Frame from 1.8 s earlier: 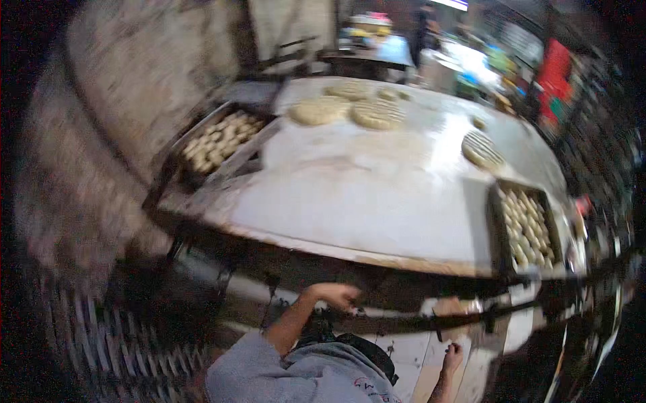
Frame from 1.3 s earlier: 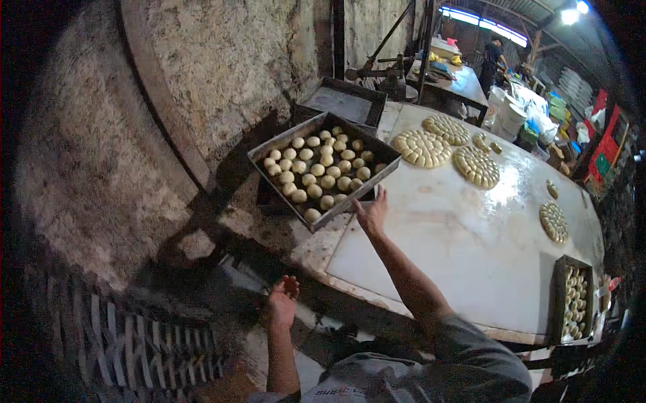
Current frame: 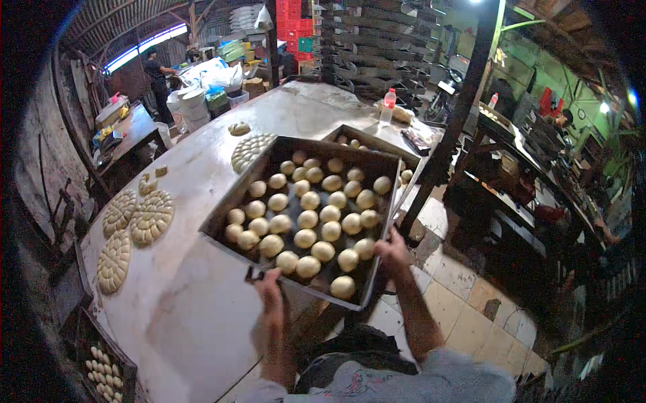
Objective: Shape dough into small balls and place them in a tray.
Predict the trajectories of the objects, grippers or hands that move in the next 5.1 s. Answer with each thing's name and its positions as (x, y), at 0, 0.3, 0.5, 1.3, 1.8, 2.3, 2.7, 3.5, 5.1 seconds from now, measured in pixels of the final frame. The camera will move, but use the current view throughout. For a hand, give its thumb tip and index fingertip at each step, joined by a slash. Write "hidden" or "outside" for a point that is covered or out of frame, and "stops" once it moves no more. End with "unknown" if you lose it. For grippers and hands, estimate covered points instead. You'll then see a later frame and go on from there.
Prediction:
metal tray of dough balls: (308, 220) (365, 162) (364, 154) (356, 155) stops
metal tray of dough balls: (102, 369) (102, 369) (102, 369) (102, 369) (110, 369) (124, 356) (229, 219) (376, 144) (376, 144)
round slab of scored dough: (252, 152) (252, 152) (252, 152) (252, 152) (252, 152) (252, 152) (252, 152) (252, 152) (286, 138)
left hand: (275, 268)/(275, 267) (379, 191)/(367, 196) (395, 191)/(378, 176) (243, 381)/(236, 368) outside (144, 398)/(152, 391) (215, 292)/(212, 289) (271, 252)/(263, 248) (257, 165)/(245, 162)
right hand: (377, 243)/(378, 223) (429, 153)/(421, 154) (448, 145)/(439, 143) (200, 348)/(194, 344) (135, 353)/(134, 349) (172, 362)/(153, 338) (318, 293)/(321, 253) (407, 228)/(404, 217) (290, 154)/(291, 152)

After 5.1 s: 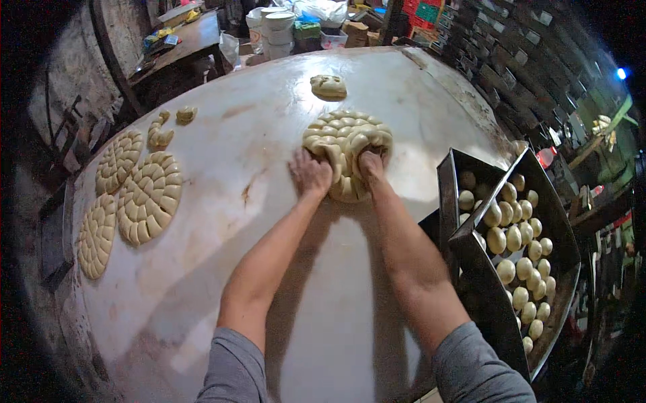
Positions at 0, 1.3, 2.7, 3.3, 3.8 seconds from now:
round slab of scored dough: (347, 149) (139, 313) hidden hidden hidden
left hand: (287, 174)/(270, 160) (75, 336)/(90, 323) unknown
right hand: (339, 165)/(339, 159) (235, 287)/(211, 284) unknown

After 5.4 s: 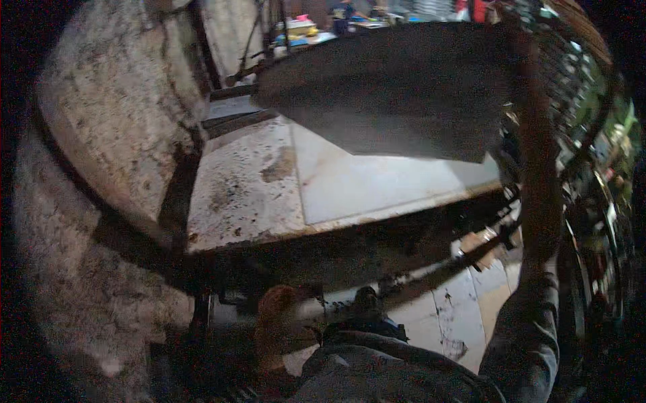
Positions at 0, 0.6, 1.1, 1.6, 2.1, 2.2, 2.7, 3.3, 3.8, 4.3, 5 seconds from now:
metal tray with dark round stains: (384, 96) (284, 182) (299, 174) (302, 162) stops
small dough ball: hidden hidden hidden hidden hidden hidden (429, 199) (365, 219) (388, 222) (394, 208) (378, 212)
small dough ball: hidden hidden hidden hidden hidden hidden (444, 193) (465, 199) (447, 207) (435, 198) (452, 194)
left hand: (294, 283)/(301, 282) (299, 235)/(312, 225) (301, 188)/(320, 179) (414, 171)/(417, 176) (451, 161)/(449, 170) (454, 162)/(451, 169) (434, 191)/(431, 196) (387, 208)/(376, 206) (401, 202)/(397, 201) (404, 188)/(402, 188) (376, 210)/(375, 203)
right hand: (515, 34)/(511, 41) (331, 172)/(347, 171) (454, 203)/(453, 209) (489, 188)/(490, 189) (496, 196)/(496, 197) (490, 187)/(490, 188) (440, 187)/(445, 189) (460, 191)/(464, 191) (440, 199)/(440, 192) (428, 189)/(429, 182) (440, 194)/(444, 187)

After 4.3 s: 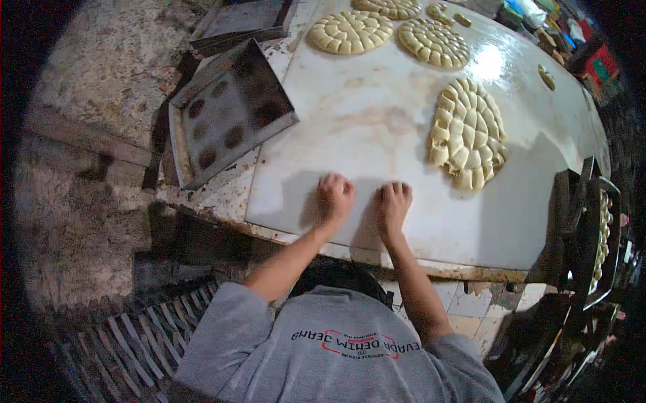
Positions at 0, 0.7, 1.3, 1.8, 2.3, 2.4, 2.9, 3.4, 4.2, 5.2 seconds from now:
small dough ball: (335, 194) (306, 200) (209, 165) stops
small dough ball: (393, 201) (411, 213) (227, 142) (222, 149) stops
small dough ball: hidden hidden hidden hidden (423, 155) (422, 168) (301, 185) (350, 194) (282, 194) (204, 144)
small dough ball: hidden hidden hidden hidden hidden hidden (403, 208) (387, 185) (419, 199) (237, 128)
left hand: (347, 184)/(344, 183) (295, 208)/(298, 196) (198, 177)/(206, 176) (390, 198)/(385, 195) (426, 135)/(418, 137) (429, 153)/(429, 159) (298, 181)/(297, 180) (362, 196)/(360, 188) (279, 200)/(284, 185) (338, 178)/(336, 180)
right hand: (382, 195)/(386, 186) (395, 209)/(405, 200) (222, 142)/(224, 129) (451, 226)/(453, 226) (433, 193)/(435, 196) (435, 178)/(436, 183) (410, 195)/(414, 199) (378, 179)/(382, 177) (406, 200)/(411, 189) (486, 204)/(483, 208)

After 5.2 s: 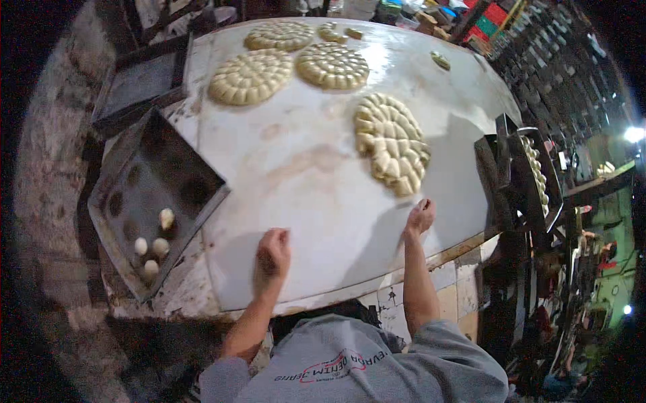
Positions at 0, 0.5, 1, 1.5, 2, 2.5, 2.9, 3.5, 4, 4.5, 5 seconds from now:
small dough ball: (167, 218) (167, 218) (184, 221) (249, 224) (306, 261) (281, 258) (245, 259) (174, 226) stops
small dough ball: hidden hidden hidden hidden hidden hidden hidden hidden (379, 225) (281, 278) (261, 266)
small dough ball: hidden hidden hidden hidden hidden hidden hidden hidden (390, 227) (325, 266) (368, 240)
left hand: (287, 234)/(285, 236) (196, 218)/(193, 219) (191, 223)/(186, 217) (259, 236)/(248, 216) (314, 254)/(309, 256) (282, 252)/(280, 253) (241, 258)/(235, 247) (317, 226)/(316, 224) (384, 228)/(369, 222) (282, 274)/(275, 270) (266, 266)/(258, 258)
right hand: (424, 196)/(422, 200) (406, 176)/(412, 177) (408, 188)/(401, 189) (392, 198)/(386, 199) (397, 197)/(390, 195) (397, 193)/(392, 191) (400, 194)/(407, 192) (402, 209)/(398, 204) (388, 230)/(383, 230) (320, 267)/(324, 267) (365, 248)/(374, 240)

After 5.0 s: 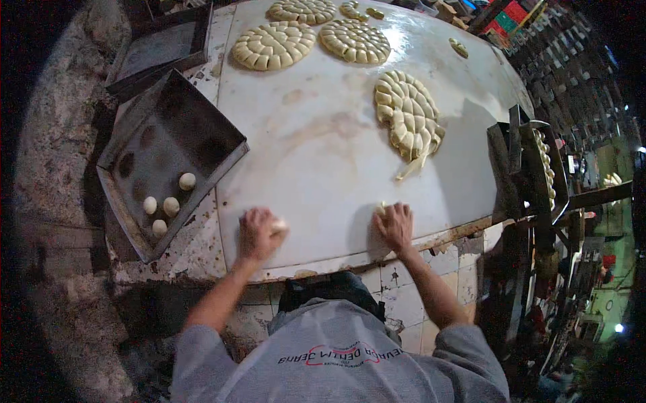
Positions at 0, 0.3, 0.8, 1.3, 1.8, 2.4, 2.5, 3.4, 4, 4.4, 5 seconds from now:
small dough ball: (276, 226) (313, 203) (301, 199) (284, 214) (276, 232) (163, 181) stops
small dough ball: (383, 211) (352, 191) (358, 194) (358, 199) (380, 206) (210, 161) stops
small dough piece: hidden hidden hidden hidden hidden hidden hidden (417, 175) (349, 228) (291, 221) (272, 188)
small dough piece: hidden hidden hidden hidden hidden hidden hidden (427, 132) (407, 217) (408, 199) (407, 171)
left hand: (281, 227)/(273, 218) (319, 198)/(318, 199) (308, 192)/(308, 194) (292, 207)/(289, 208) (272, 235)/(271, 223) (169, 186)/(169, 180) (231, 208)/(231, 203) (417, 169)/(416, 172) (349, 228)/(352, 220) (290, 204)/(283, 204) (278, 181)/(278, 182)
right hand: (379, 218)/(389, 211) (346, 191)/(351, 187) (347, 195)/(350, 189) (346, 196)/(351, 193) (375, 201)/(383, 195) (224, 159)/(231, 148) (290, 168)/(299, 165) (424, 132)/(425, 138) (410, 205)/(419, 207) (401, 192)/(414, 186) (400, 169)/(404, 166)

